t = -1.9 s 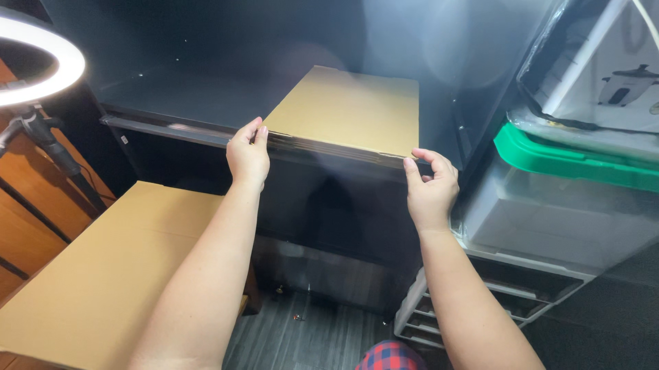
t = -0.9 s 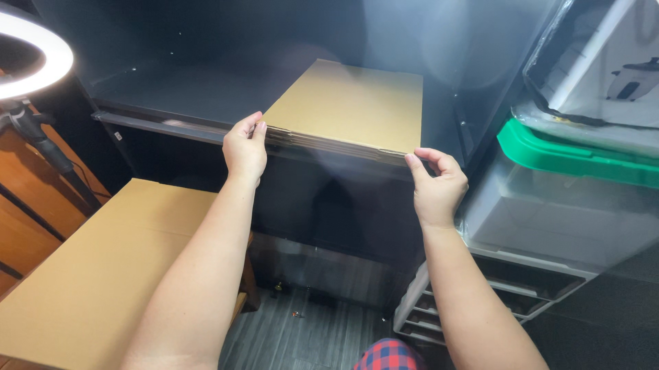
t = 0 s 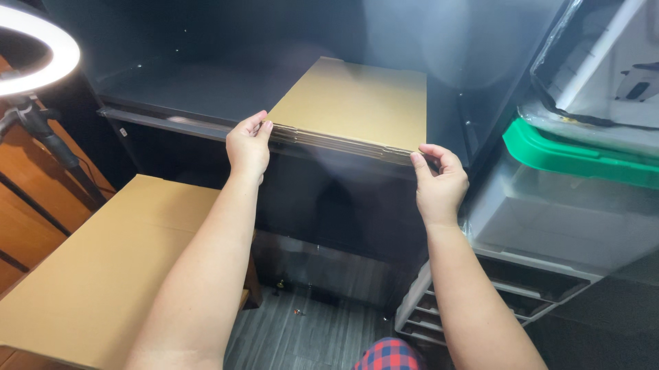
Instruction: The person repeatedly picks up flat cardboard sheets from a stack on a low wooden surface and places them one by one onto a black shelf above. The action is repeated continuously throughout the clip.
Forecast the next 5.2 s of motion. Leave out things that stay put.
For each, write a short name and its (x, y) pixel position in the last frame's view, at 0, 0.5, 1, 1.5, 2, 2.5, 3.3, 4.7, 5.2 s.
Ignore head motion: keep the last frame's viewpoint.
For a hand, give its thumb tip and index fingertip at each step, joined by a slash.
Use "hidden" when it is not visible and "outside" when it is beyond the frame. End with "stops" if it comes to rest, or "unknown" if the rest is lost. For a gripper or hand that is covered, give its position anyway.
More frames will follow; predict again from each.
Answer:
left hand: (268, 122)/(263, 112) (192, 211)/(192, 200) (88, 335)/(97, 322) (99, 359)/(102, 333) (97, 360)/(101, 332) (97, 360)/(100, 333) (94, 360)/(100, 333) outside outside
right hand: (415, 156)/(424, 147) (425, 193)/(433, 191) (286, 256)/(282, 257) (181, 320)/(175, 294) (175, 325)/(168, 304) (185, 332)/(169, 306) (185, 334)/(170, 305) (168, 358)/(171, 320) (168, 365)/(185, 317)

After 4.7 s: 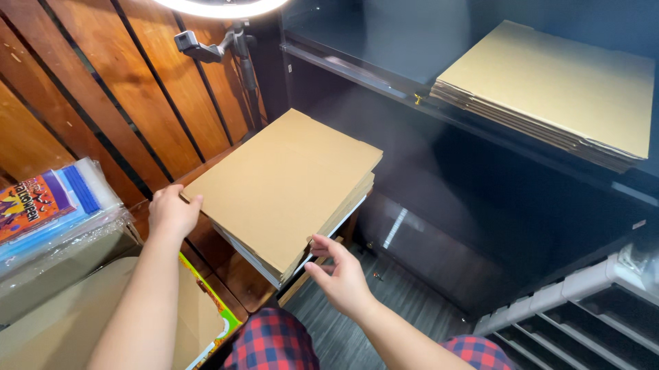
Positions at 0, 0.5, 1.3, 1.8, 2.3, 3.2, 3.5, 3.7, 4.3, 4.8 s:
flat brown cardboard sheet: (284, 182) (284, 184) (282, 191) (285, 192) (281, 195) (279, 195) (279, 195) (280, 194) (279, 195) (287, 180)
left hand: (198, 195)/(180, 187) (200, 199)/(182, 193) (211, 247)/(185, 241) (223, 273)/(203, 264) (212, 277)/(206, 273) (214, 271)/(203, 250) (215, 271)/(204, 250) (211, 269)/(202, 250) (214, 268)/(204, 248) (202, 282)/(191, 249)
right hand: (307, 265)/(313, 237) (307, 270)/(319, 239) (336, 258)/(346, 230) (355, 243)/(360, 220) (361, 235)/(360, 218) (362, 236)/(360, 220) (361, 236)/(360, 220) (362, 236)/(359, 221) (358, 238)/(356, 221) (392, 222)/(389, 199)

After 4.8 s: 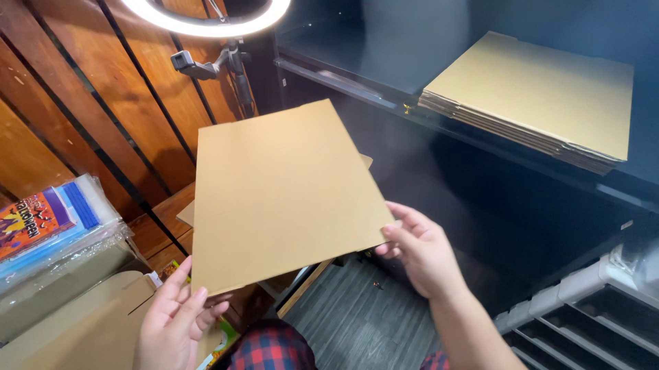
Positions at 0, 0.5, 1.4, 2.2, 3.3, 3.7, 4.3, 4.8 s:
flat brown cardboard sheet: (282, 189) (372, 121) (505, 107) (507, 106) (519, 87) stops
left hand: (200, 292)/(189, 259) (280, 215)/(268, 173) (403, 116)/(397, 103) (406, 120)/(393, 104) (438, 93)/(429, 83) (442, 92)/(433, 82) (442, 92)/(433, 84) (443, 92)/(439, 85)
right hand: (385, 228)/(382, 206) (516, 193)/(512, 165) (615, 184)/(615, 168) (608, 204)/outside (618, 158)/(626, 147) (619, 153)/(625, 142) (618, 154)/(626, 143) (621, 155)/(630, 146)

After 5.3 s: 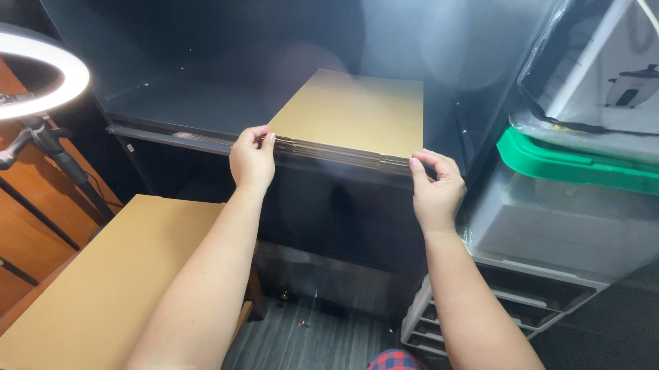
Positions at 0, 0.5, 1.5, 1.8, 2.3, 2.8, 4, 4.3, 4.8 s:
flat brown cardboard sheet: (354, 112) (341, 119) stops
left hand: (271, 136)/(269, 130) (272, 142)/(261, 129) outside outside/(75, 359) outside/(82, 366) outside/(77, 368) outside/(82, 363) outside/(83, 362) (29, 337)/(5, 339)
right hand: (414, 161)/(418, 154) (414, 165)/(423, 154) (217, 332)/(213, 324) (190, 355)/(193, 323) (177, 344)/(180, 318) (176, 350)/(182, 322) (167, 353)/(177, 327) (169, 354)/(177, 327) (173, 352)/(178, 324)

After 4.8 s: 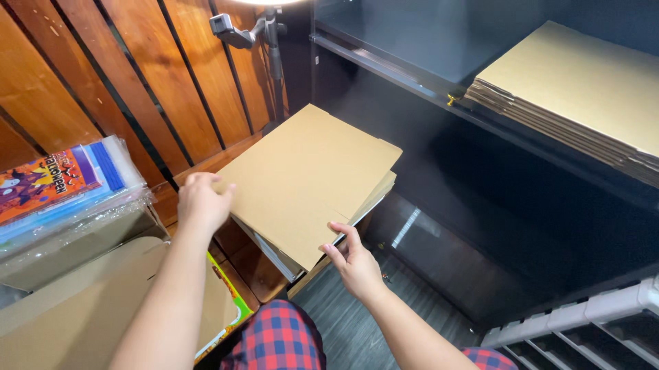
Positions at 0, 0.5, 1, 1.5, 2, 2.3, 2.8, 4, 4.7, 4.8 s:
flat brown cardboard sheet: (306, 179) (307, 180) (306, 184) (311, 185) (313, 186) (312, 191) (313, 192) (316, 192) (320, 181) (322, 175)
left hand: (233, 188)/(218, 182) (215, 183)/(209, 178) (220, 197)/(208, 193) (234, 218)/(217, 215) (241, 231)/(222, 227) (237, 241)/(229, 245) (244, 247)/(235, 231) (245, 247)/(234, 226) (236, 247)/(226, 230) (233, 246)/(223, 227)
right hand: (325, 247)/(331, 228) (328, 243)/(347, 224) (343, 243)/(357, 222) (360, 247)/(378, 215) (371, 246)/(382, 214) (384, 236)/(390, 217) (388, 247)/(388, 227) (385, 249)/(382, 232) (405, 241)/(404, 219) (417, 237)/(413, 213)

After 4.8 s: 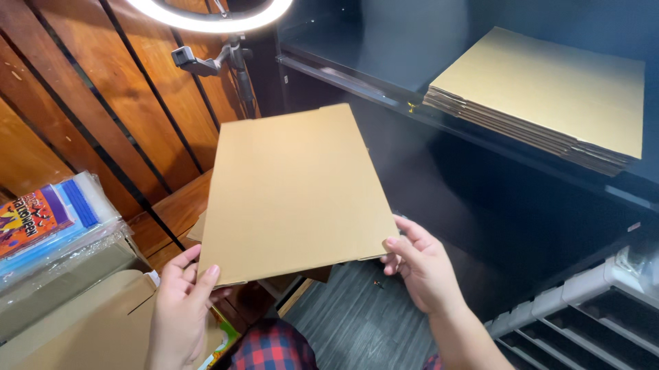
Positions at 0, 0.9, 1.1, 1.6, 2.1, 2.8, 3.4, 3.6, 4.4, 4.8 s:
flat brown cardboard sheet: (292, 190) (462, 102) (497, 101) (541, 95) (554, 92) (553, 81) (556, 80) (558, 79) (551, 87) (551, 87)
left hand: (210, 268)/(200, 250) (360, 160)/(331, 128) (395, 140)/(369, 110) (445, 110)/(417, 90) (438, 95)/(423, 84) (448, 88)/(440, 77) (451, 87)/(443, 76) (453, 86)/(444, 74) (282, 228)/(273, 212) (256, 260)/(252, 245)
right hand: (388, 240)/(383, 217) (551, 192)/(556, 168) (581, 184)/(583, 165) (621, 170)/(618, 168) (620, 171)/(653, 163) (624, 152)/(640, 144) (627, 149)/(641, 141) (628, 150)/(642, 141) (567, 210)/(566, 197) (412, 231)/(413, 224)

